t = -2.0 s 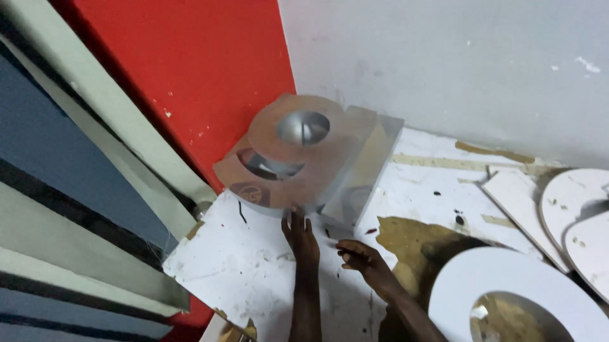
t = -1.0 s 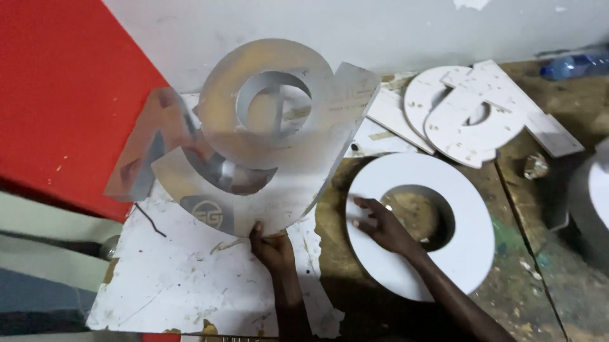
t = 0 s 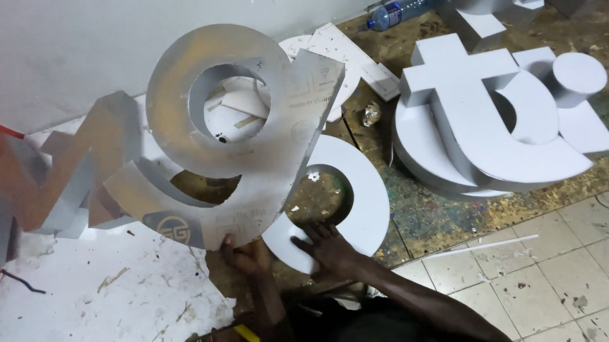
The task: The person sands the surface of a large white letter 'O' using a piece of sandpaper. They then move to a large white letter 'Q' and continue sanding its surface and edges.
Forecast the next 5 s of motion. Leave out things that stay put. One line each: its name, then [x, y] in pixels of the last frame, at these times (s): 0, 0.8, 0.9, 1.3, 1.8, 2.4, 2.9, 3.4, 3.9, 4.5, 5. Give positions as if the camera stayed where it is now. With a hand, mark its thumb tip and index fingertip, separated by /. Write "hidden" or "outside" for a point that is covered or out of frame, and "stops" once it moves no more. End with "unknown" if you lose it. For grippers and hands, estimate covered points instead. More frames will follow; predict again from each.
large film-covered letter g: [228, 160] [294, 185] [302, 190] [286, 200] [287, 198] [300, 197] stops
large white letter O: [324, 201] [350, 196] stops
left hand: [231, 243]/[216, 221] [275, 252]/[266, 238] [271, 257]/[262, 241] [227, 238]/[225, 229] [361, 218]/[361, 208] [378, 209]/[383, 207] [378, 203]/[377, 203] [382, 197]/[380, 199] [386, 208]/[378, 195] [376, 209]/[379, 212] [370, 201]/[373, 205]
right hand: [313, 281]/[292, 237] [384, 190]/[384, 188] [392, 184]/[395, 184] [371, 201]/[373, 205] [393, 198]/[385, 191] [396, 207]/[389, 201] [394, 205]/[387, 199] [390, 196]/[383, 193] [392, 161]/[390, 161] [390, 187]/[382, 181] [390, 194]/[393, 181]

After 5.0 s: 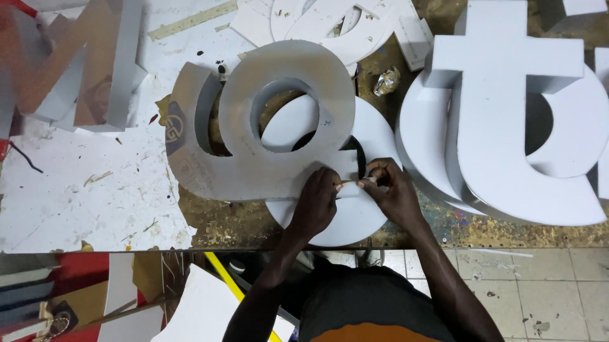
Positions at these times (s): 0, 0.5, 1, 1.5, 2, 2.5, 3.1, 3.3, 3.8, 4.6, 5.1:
brown protective film: [346, 182] [348, 175] [350, 173] [347, 166] [345, 163] [344, 159] [341, 156] [340, 154] [336, 153] stops
left hand: [338, 184]/[339, 188] [344, 183]/[340, 181] [349, 180]/[341, 182] [346, 174]/[339, 179] [342, 171]/[334, 179] [340, 168]/[331, 178] [336, 163]/[326, 175] [334, 162]/[325, 175] [330, 160]/[322, 175] stops
right hand: [362, 183]/[371, 169] [356, 189]/[362, 181] [358, 188]/[363, 179] [357, 186]/[362, 180] [358, 186]/[361, 175] [358, 187]/[360, 171] [359, 187]/[360, 170] [358, 186]/[360, 170] [361, 151]/[358, 146] [365, 138]/[368, 141] [359, 137]/[353, 137]

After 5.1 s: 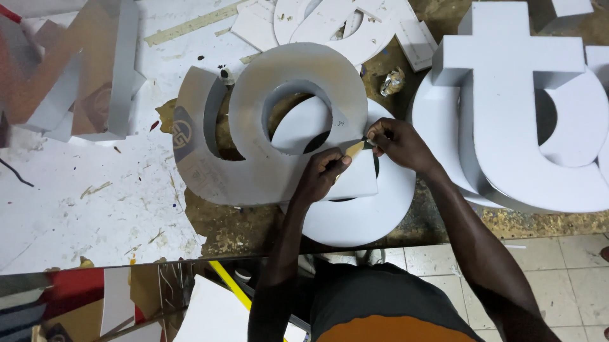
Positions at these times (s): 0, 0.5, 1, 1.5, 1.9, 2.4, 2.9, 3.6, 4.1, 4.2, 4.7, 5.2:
large film-covered letter g: [270, 160] [270, 160] [271, 160] [272, 161] [264, 161] [296, 164] [287, 164] [275, 160] [271, 154] [271, 154] [271, 154] [297, 148]
brown protective film: [353, 150] [344, 151] [336, 154] [323, 153] [300, 153] [270, 161] [219, 163] [221, 179] [225, 173] [223, 173] [215, 171] [247, 178]
left hand: [349, 158]/[342, 174] [341, 153]/[336, 168] [329, 150]/[326, 161] [312, 150]/[307, 157] [274, 150]/[287, 149] [235, 164]/[250, 142] [165, 170]/[176, 145] [224, 176]/[211, 179] [269, 164]/[265, 170] [266, 164]/[263, 171] [238, 161]/[246, 173] [232, 168]/[240, 168]
right hand: [375, 138]/[369, 138] [374, 147]/[369, 150] [361, 149]/[358, 151] [350, 152]/[345, 155] [350, 153]/[345, 154] [338, 158]/[338, 157] [340, 158]/[340, 155] [317, 152]/[312, 153] [274, 152]/[271, 155] [273, 154]/[270, 155] [282, 152]/[278, 156] [318, 138]/[314, 141]

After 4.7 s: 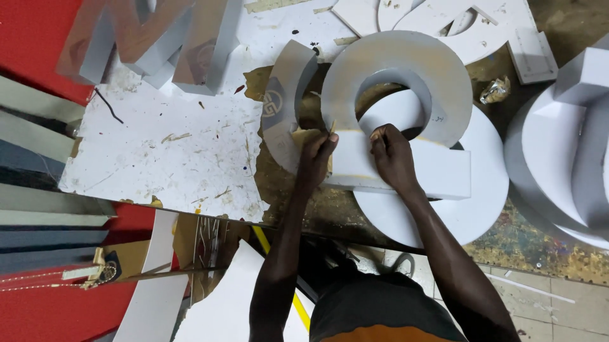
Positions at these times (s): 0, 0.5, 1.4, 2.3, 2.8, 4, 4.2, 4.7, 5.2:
large film-covered letter g: [360, 137] [388, 137] [390, 137] [381, 139] [381, 139] [388, 142] stops
brown protective film: [308, 141] [345, 153] [300, 160] [442, 129] [472, 123] [485, 141] [416, 164] hidden hidden
left hand: [333, 135]/[336, 150] [334, 140]/[339, 143] [272, 156]/[281, 142] [440, 124]/[429, 135] [474, 118]/[474, 106] [419, 180]/[420, 170] [356, 184]/[357, 177] [324, 185]/[309, 181] [327, 184]/[310, 180]
right hand: [378, 136]/[372, 140] [419, 129]/[413, 132] [423, 132]/[417, 134] [448, 135]/[443, 137] [473, 130]/[496, 116] [465, 128]/[464, 141] [397, 170]/[398, 160] [355, 194]/[343, 194] [349, 195]/[347, 193]

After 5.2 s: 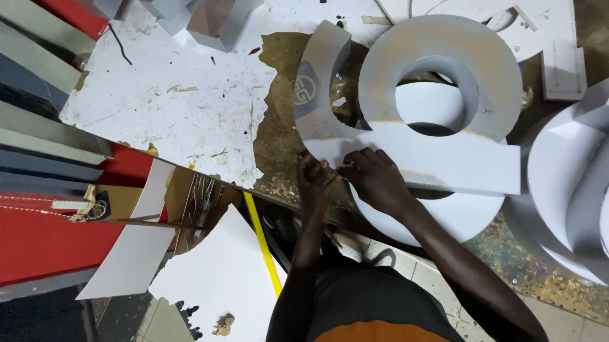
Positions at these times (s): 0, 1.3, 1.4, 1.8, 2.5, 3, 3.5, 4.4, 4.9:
large film-covered letter g: [398, 131] [396, 127] [396, 127] [397, 129] [397, 131] [395, 130] [391, 130] [398, 131] [413, 131]
brown protective film: hidden [386, 163] [395, 164] [425, 167] [430, 160] [462, 168] [545, 177] [501, 185] [507, 209]
left hand: [327, 161]/[311, 155] [361, 173]/[356, 173] [359, 171]/[357, 176] [377, 162]/[369, 169] [417, 155]/[414, 145] [420, 165]/[431, 160] [419, 175]/[434, 173] [438, 193]/[448, 193] [480, 207]/[481, 207]
right hand: [347, 175]/[346, 173] [364, 159]/[365, 159] [374, 160]/[375, 159] [408, 150]/[407, 149] [413, 157]/[415, 158] [448, 158]/[446, 162] [554, 155]/[537, 158] [502, 169]/[499, 172] [506, 189]/[499, 190]

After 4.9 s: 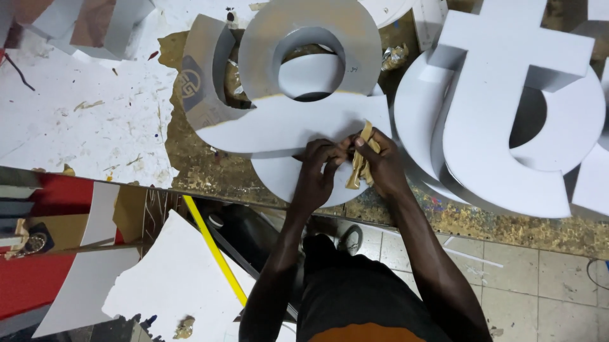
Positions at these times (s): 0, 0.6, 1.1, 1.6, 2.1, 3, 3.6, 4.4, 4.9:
large film-covered letter g: [283, 103] [280, 105] [285, 101] [274, 101] [270, 101] [270, 97] [269, 92] stops
brown protective film: [363, 155] [367, 150] [374, 156] [381, 140] [349, 103] [351, 104] [352, 101] stops
left hand: [338, 158]/[342, 158] [328, 151]/[329, 150] [323, 152]/[326, 154] [334, 121]/[340, 119] [331, 90]/[336, 92] [337, 93]/[341, 94] [344, 89]/[335, 94] [340, 93]/[338, 94] [341, 91]/[331, 93]
right hand: [356, 137]/[354, 140] [360, 135]/[360, 141] [363, 141]/[362, 148] [377, 125]/[374, 127] [345, 83]/[347, 90] [344, 86]/[347, 94] [346, 86]/[348, 94] [351, 86]/[355, 93] [352, 86]/[354, 93]

